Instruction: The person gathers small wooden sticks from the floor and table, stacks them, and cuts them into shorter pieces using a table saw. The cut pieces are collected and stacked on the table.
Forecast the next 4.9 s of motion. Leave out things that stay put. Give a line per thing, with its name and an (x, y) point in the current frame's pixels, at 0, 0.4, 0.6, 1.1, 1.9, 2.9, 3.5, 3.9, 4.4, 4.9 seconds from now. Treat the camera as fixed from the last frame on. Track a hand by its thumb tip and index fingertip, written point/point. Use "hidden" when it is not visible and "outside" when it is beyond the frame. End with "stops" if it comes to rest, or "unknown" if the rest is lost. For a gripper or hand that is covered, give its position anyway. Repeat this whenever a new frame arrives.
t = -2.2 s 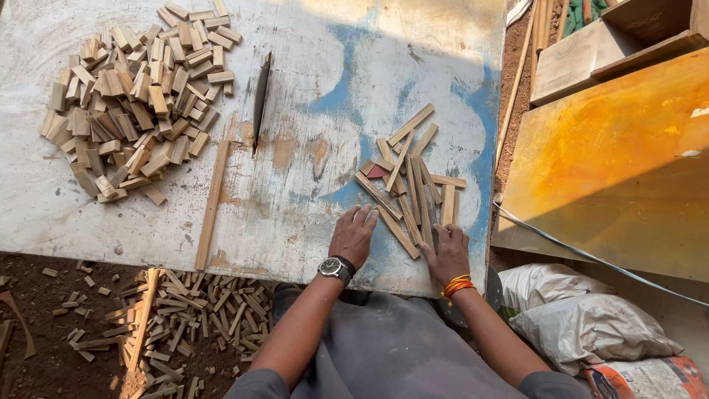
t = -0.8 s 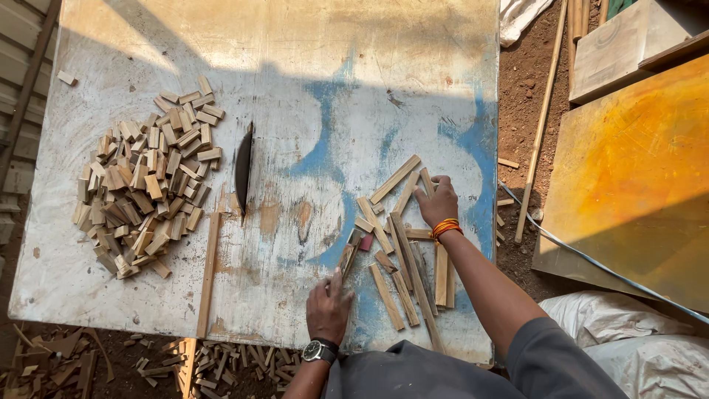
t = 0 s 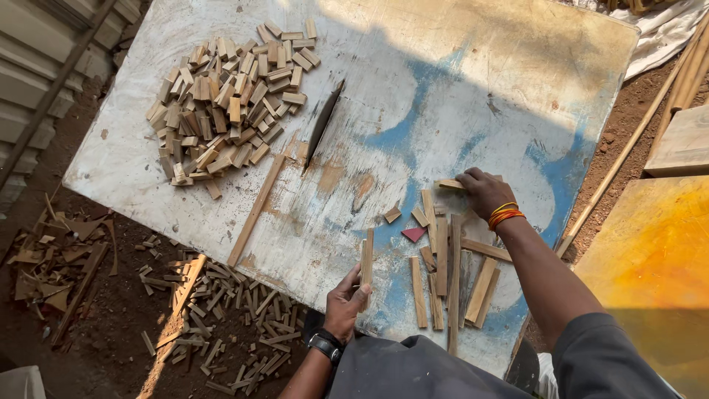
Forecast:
long dark wooden stick: (454, 283) (454, 283) (454, 283) (454, 283) (454, 283) (454, 283) (454, 283) (454, 283) (460, 264) (487, 247)
bundle of wooden sticks: (367, 264) (372, 261) (383, 271) (385, 280) (377, 281) (376, 274) (361, 266) (360, 274) (350, 264) (368, 283)
left hand: (366, 286)/(357, 263) (374, 286)/(363, 267) (381, 296)/(373, 279) (385, 312)/(374, 290) (362, 294)/(356, 275) (365, 286)/(349, 260) (372, 280)/(350, 260) (370, 275)/(342, 247) (435, 261)/(425, 239) (364, 259)/(382, 255)
right hand: (463, 188)/(453, 173) (400, 249)/(395, 241) (379, 269)/(385, 260) (391, 287)/(385, 271) (383, 282)/(380, 265) (385, 274)/(379, 264) (364, 268)/(370, 268) (437, 283)/(455, 269) (457, 304)/(467, 299) (482, 271)/(483, 267)

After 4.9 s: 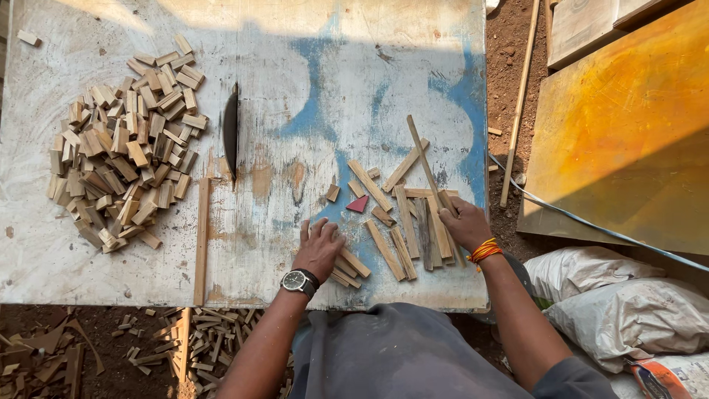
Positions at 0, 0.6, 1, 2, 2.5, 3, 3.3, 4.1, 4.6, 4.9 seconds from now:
long dark wooden stick: (433, 186) (421, 126) (416, 133) stops
bundle of wooden sticks: (345, 266) (316, 252) (346, 268) (353, 258) (330, 247) (330, 247) (330, 247) (330, 247) (338, 250) (337, 247)
brown wooden stick: (405, 165) (405, 165) (401, 171) (437, 154) stops
pale wooden stick: (439, 227) (439, 227) (439, 227) (439, 227) (439, 227) (444, 223) (450, 198) (438, 172) stops
tan wooden stick: (427, 194) (427, 194) (427, 194) (427, 194) (427, 194) (427, 194) (427, 194) (416, 200) (345, 239) (345, 239)
gray weathered wooden stick: (424, 234) (424, 234) (424, 234) (424, 234) (424, 234) (424, 234) (411, 220) hidden hidden (336, 253)
short wooden stick: hidden hidden hidden hidden hidden (435, 241) (435, 241) (435, 241) (432, 231) (430, 225)
left hand: (332, 246)/(348, 235) (381, 231)/(375, 226) (336, 248)/(343, 243) (333, 240)/(351, 230) (359, 252)/(347, 218) (369, 247)/(350, 225) (422, 239)/(394, 206) (387, 250)/(376, 220) (335, 250)/(332, 256) (362, 255)/(357, 257)
right hand: (442, 211)/(442, 207) (437, 147)/(433, 129) (420, 166)/(402, 155) (383, 204)/(390, 198) (379, 251)/(392, 228) (441, 237)/(450, 221) (449, 216)/(456, 204) (433, 204)/(431, 197) (423, 253)/(446, 227) (438, 246)/(444, 239)

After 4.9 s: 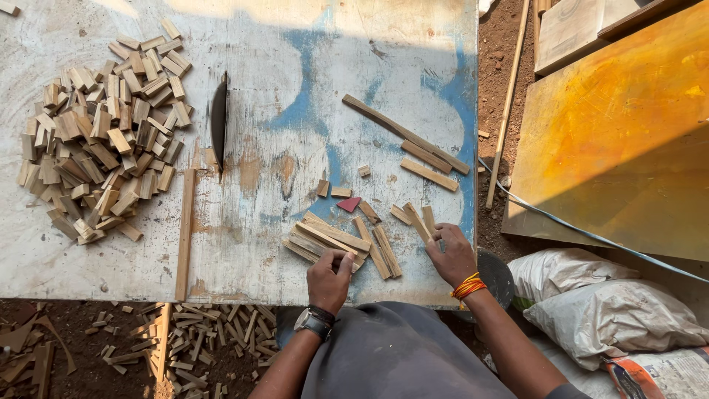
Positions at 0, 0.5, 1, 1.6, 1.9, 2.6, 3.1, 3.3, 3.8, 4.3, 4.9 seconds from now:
long dark wooden stick: (405, 133) (405, 133) (405, 133) (405, 133) (413, 122) (416, 64) stops
red triangular scrap: (348, 204) (348, 204) (348, 204) (348, 204) (348, 204) (348, 204) hidden hidden hidden hidden (326, 301)
brown wooden stick: (425, 156) (425, 156) (425, 156) (425, 156) (415, 131) (421, 75) stops
pale wooden stick: (429, 175) (429, 175) (429, 175) (429, 175) (414, 143) (417, 84) stops
short wooden stick: (418, 224) (385, 246) hidden hidden hidden hidden hidden hidden hidden hidden hidden
short wooden stick: (430, 224) (430, 224) (404, 162) hidden hidden (434, 180) (434, 180) (434, 180) (434, 180) (434, 180) (428, 169)
pair of wooden sticks: (379, 249) (374, 245) (383, 171) (388, 176) (383, 177) (373, 184) (375, 180) (391, 178) stops
small wooden offcuts: (332, 190) (332, 190) (332, 190) (354, 195) (356, 163) (352, 200) (351, 200) (354, 200) (352, 202) (362, 201) (319, 312)
left hand: (350, 252)/(345, 254) (311, 262)/(290, 257) (326, 261)/(286, 251) (359, 211)/(346, 189) (355, 193)/(342, 170) (364, 174)/(368, 156) (360, 219)/(338, 182) (357, 217)/(347, 190) (351, 213)/(341, 193) (365, 209)/(359, 193) (308, 296)/(326, 294)
right hand: (425, 244)/(431, 238) (382, 266)/(397, 231) (405, 190)/(404, 172) (414, 197)/(431, 166) (405, 176)/(411, 148) (387, 171)/(383, 161) (386, 173)/(383, 161) (374, 212)/(371, 196) (372, 216)/(371, 193) (367, 205)/(367, 197) (393, 213)/(405, 161)

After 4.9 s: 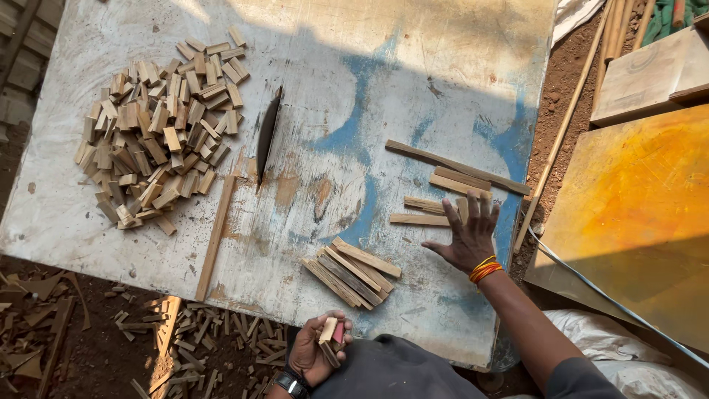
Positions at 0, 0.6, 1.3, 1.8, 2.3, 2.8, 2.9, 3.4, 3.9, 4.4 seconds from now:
bundle of wooden sticks: (351, 273) (351, 273) (339, 265) (331, 269) (332, 269) (329, 272) (328, 272) (330, 268) stops
red triangular scrap: (338, 331) outside hidden hidden hidden hidden hidden hidden hidden hidden
short wooden stick: (464, 215) (469, 174) stops
pair of wooden sticks: (423, 213) (439, 136) (431, 144) stops
small wooden offcuts: (329, 338) outside hidden hidden hidden hidden hidden hidden hidden hidden
left hand: (319, 315)/(337, 316) (17, 334)/(15, 345) (361, 273)/(318, 252) (337, 270)/(305, 251) (337, 269)/(320, 266) (325, 274)/(312, 266) (328, 274)/(313, 264) (316, 266)/(307, 259) (333, 277)/(317, 261) (339, 291)/(310, 232)
right hand: (418, 248)/(441, 200) (416, 181)/(430, 140) (363, 268)/(370, 251) (350, 266)/(367, 240) (350, 273)/(361, 239) (355, 276)/(367, 246) (354, 276)/(367, 246) (358, 272)/(371, 242) (357, 268)/(372, 236) (348, 287)/(368, 232)

